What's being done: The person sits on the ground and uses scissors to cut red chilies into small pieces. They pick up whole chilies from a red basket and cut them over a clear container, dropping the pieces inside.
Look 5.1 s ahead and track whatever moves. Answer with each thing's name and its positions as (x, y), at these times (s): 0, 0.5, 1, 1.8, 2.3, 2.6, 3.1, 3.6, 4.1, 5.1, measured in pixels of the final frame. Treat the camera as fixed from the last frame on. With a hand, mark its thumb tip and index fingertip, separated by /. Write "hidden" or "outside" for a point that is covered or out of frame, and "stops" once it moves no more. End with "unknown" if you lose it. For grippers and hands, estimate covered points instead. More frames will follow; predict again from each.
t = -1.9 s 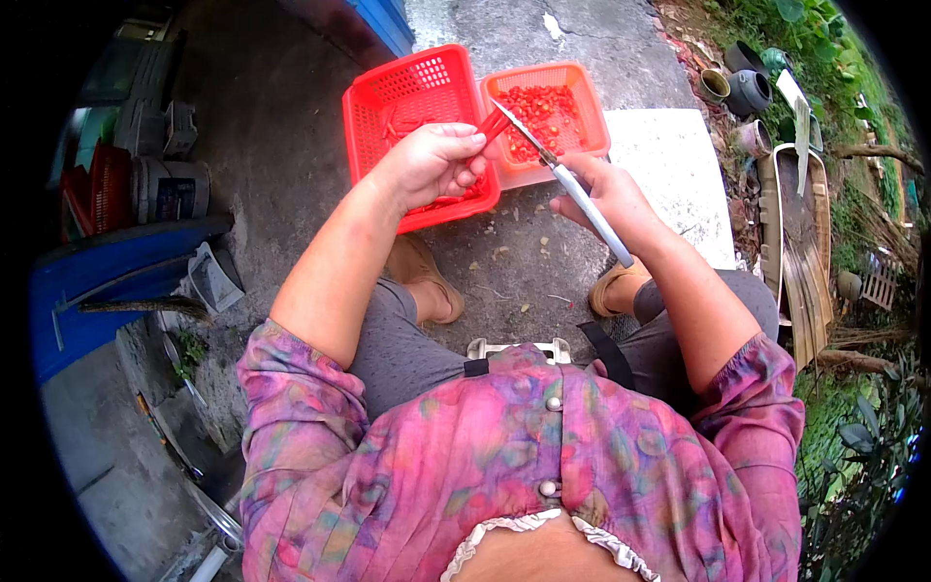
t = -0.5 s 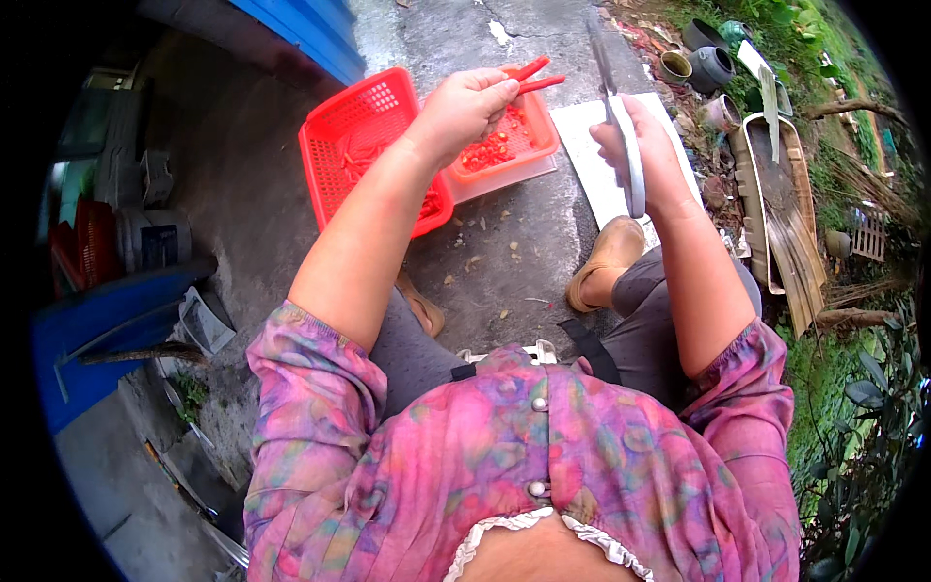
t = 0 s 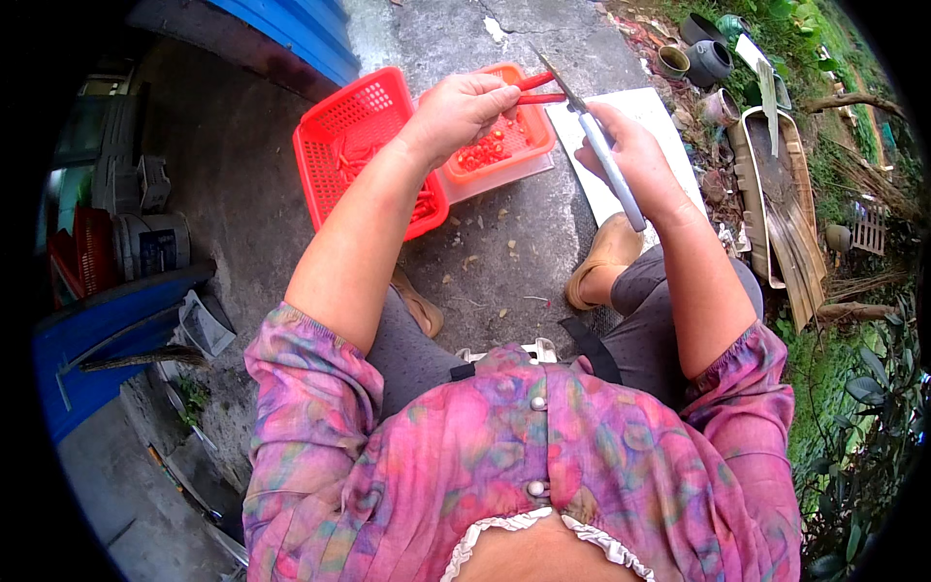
grey-handled scissors: (588, 122) (593, 116) (561, 143) (524, 151) (523, 158) (523, 159) (523, 157) (521, 159) (521, 160) (523, 167)
pair of red chilies: (534, 90) (533, 84) (493, 84) (479, 110) (471, 126) (465, 123) (473, 127) (473, 128) (467, 130) (465, 132)
left hand: (517, 89)/(512, 112) (518, 83)/(512, 107) (479, 91)/(485, 112) unknown
right hand: (581, 149)/(582, 110) (582, 146)/(587, 119) (552, 176)/(547, 147) (524, 188)/(518, 170) (524, 193)/(521, 180) (524, 194)/(521, 175) (529, 196)/(523, 173) (526, 198)/(522, 177) (527, 200)/(527, 182) (528, 198)/(520, 168)

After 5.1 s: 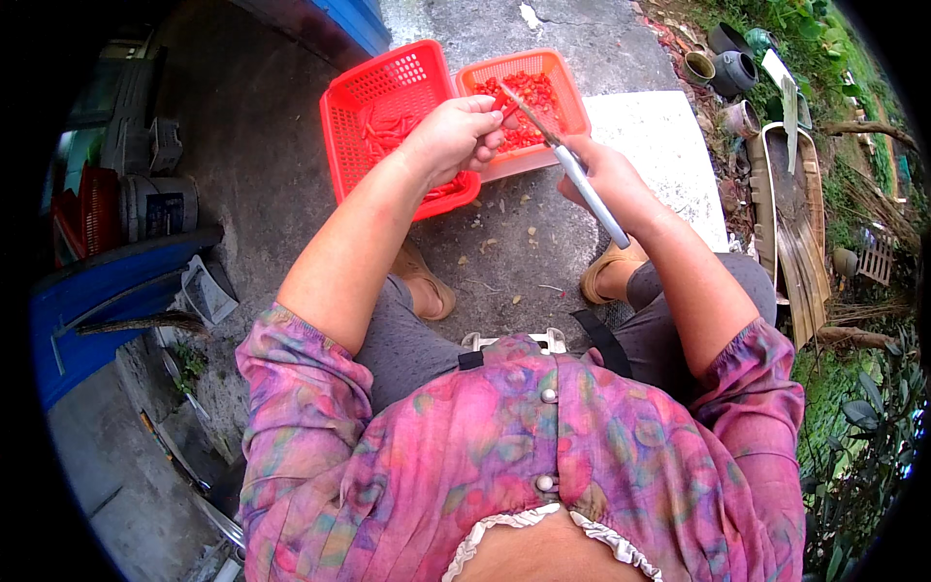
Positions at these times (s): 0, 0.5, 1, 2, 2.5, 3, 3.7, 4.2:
left hand: (503, 113)/(512, 124) (502, 114)/(505, 130) (509, 120)/(512, 136) (505, 107)/(496, 131) (412, 151)/(406, 142) (435, 176)/(424, 161) (434, 178)/(422, 166) (439, 146)/(432, 142)
right hand: (564, 185)/(557, 154) (567, 184)/(563, 155) (562, 190)/(560, 166) (564, 185)/(556, 161) (562, 183)/(564, 164) (564, 185)/(562, 160) (559, 191)/(564, 174) (546, 194)/(543, 170)

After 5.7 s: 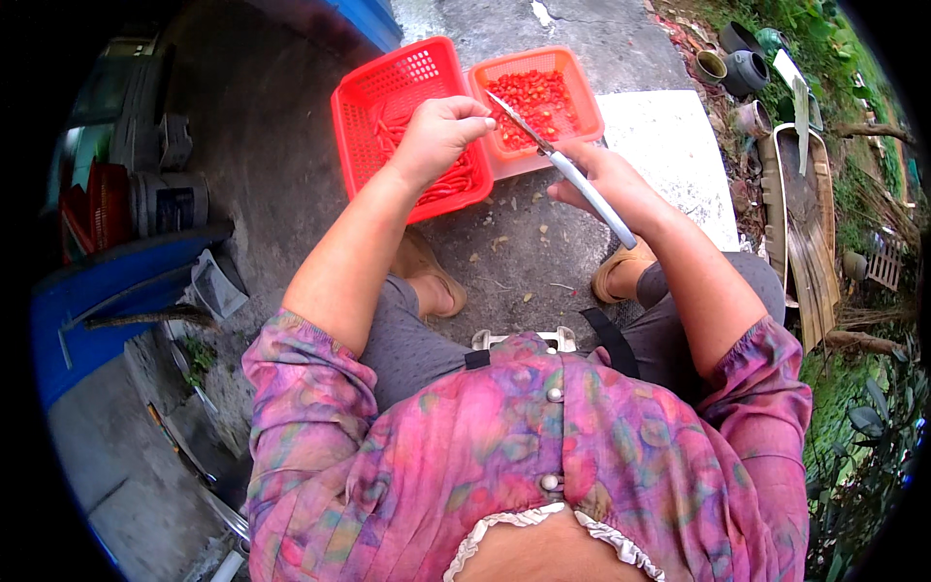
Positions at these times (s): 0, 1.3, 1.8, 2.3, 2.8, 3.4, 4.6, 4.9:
red chili: (495, 116) (511, 111) (519, 110) hidden hidden hidden hidden hidden
left hand: (491, 121)/(496, 121) (507, 114)/(510, 119) (517, 112)/(519, 125) (405, 179)/(398, 168) (401, 169)/(400, 162) (420, 161)/(410, 158) (470, 152)/(470, 152) (477, 145)/(476, 146)

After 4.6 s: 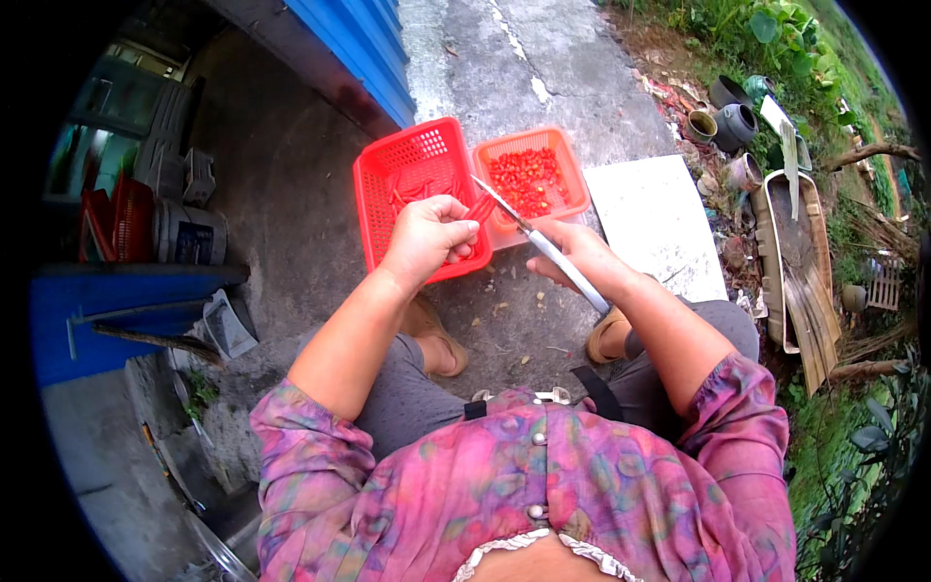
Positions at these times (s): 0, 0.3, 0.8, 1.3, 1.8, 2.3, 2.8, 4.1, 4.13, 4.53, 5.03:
pair of red chilies: (482, 210) (487, 206) (501, 206) (496, 197) (502, 200) (498, 198) (509, 205) (506, 201) stops
left hand: (473, 225)/(473, 225) (479, 218)/(478, 220) (495, 211)/(496, 214) (493, 205)/(491, 211) (496, 204)/(492, 219) (495, 204)/(493, 216) (502, 208)/(502, 221) (499, 207)/(504, 216) stops
right hand: (532, 268)/(532, 246) (538, 264)/(536, 244) (548, 264)/(542, 232) (550, 262)/(549, 239) (550, 266)/(551, 250) (551, 263)/(551, 242) (552, 262)/(548, 236) (556, 263)/(554, 244) stops

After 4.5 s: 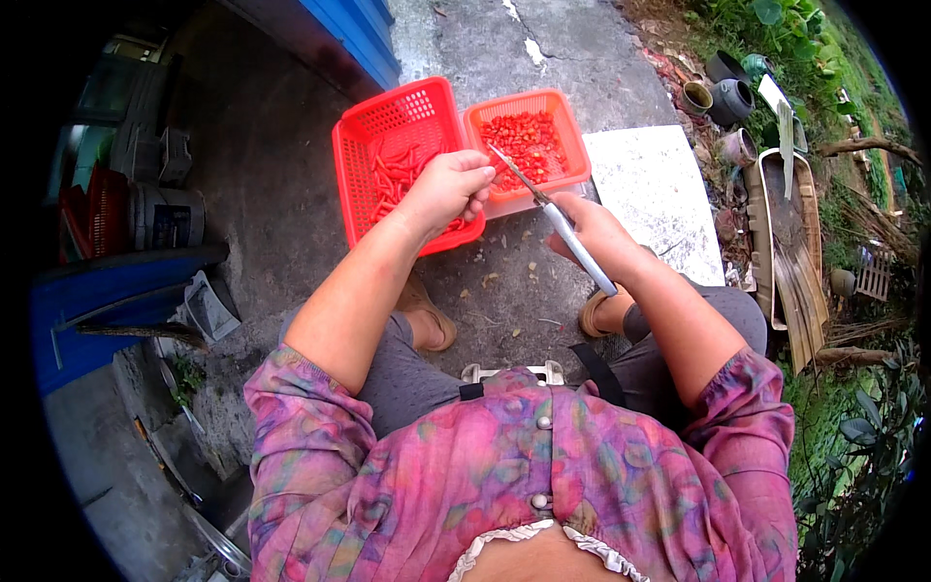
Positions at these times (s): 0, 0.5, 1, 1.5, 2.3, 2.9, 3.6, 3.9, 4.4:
pair of red chilies: (496, 166) (497, 168) (502, 172) (513, 173) hidden hidden hidden hidden hidden
red chili: hidden hidden hidden hidden hidden hidden hidden (411, 154) (486, 182)
left hand: (492, 171)/(497, 181) (492, 170)/(497, 178) (496, 172)/(499, 183) (513, 169)/(512, 185) (406, 173)/(401, 169) (404, 189)/(414, 177) (427, 188)/(424, 180) (408, 157)/(407, 167) (468, 196)/(475, 197)
right hand: (552, 241)/(552, 219) (553, 239)/(554, 220) (552, 241)/(553, 222) (549, 243)/(547, 220) (554, 232)/(561, 218) (546, 236)/(554, 218) (551, 235)/(554, 216) (549, 237)/(552, 218) (536, 243)/(526, 201)

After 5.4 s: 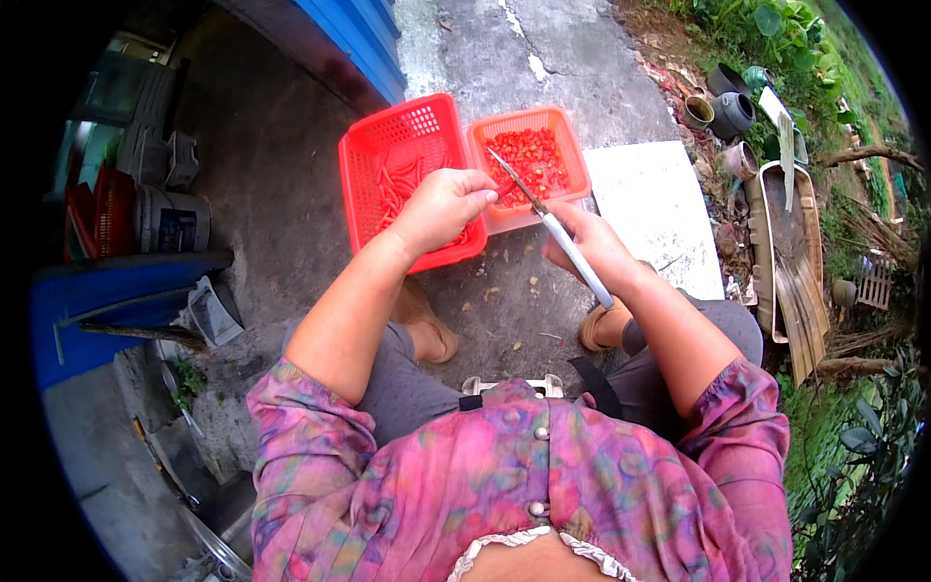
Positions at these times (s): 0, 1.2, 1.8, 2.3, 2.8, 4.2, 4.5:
left hand: (492, 196)/(494, 197) (493, 193)/(504, 195) (492, 184)/(498, 194) (489, 186)/(497, 192) (492, 182)/(493, 197) (508, 188)/(506, 204) (515, 190)/(511, 210)

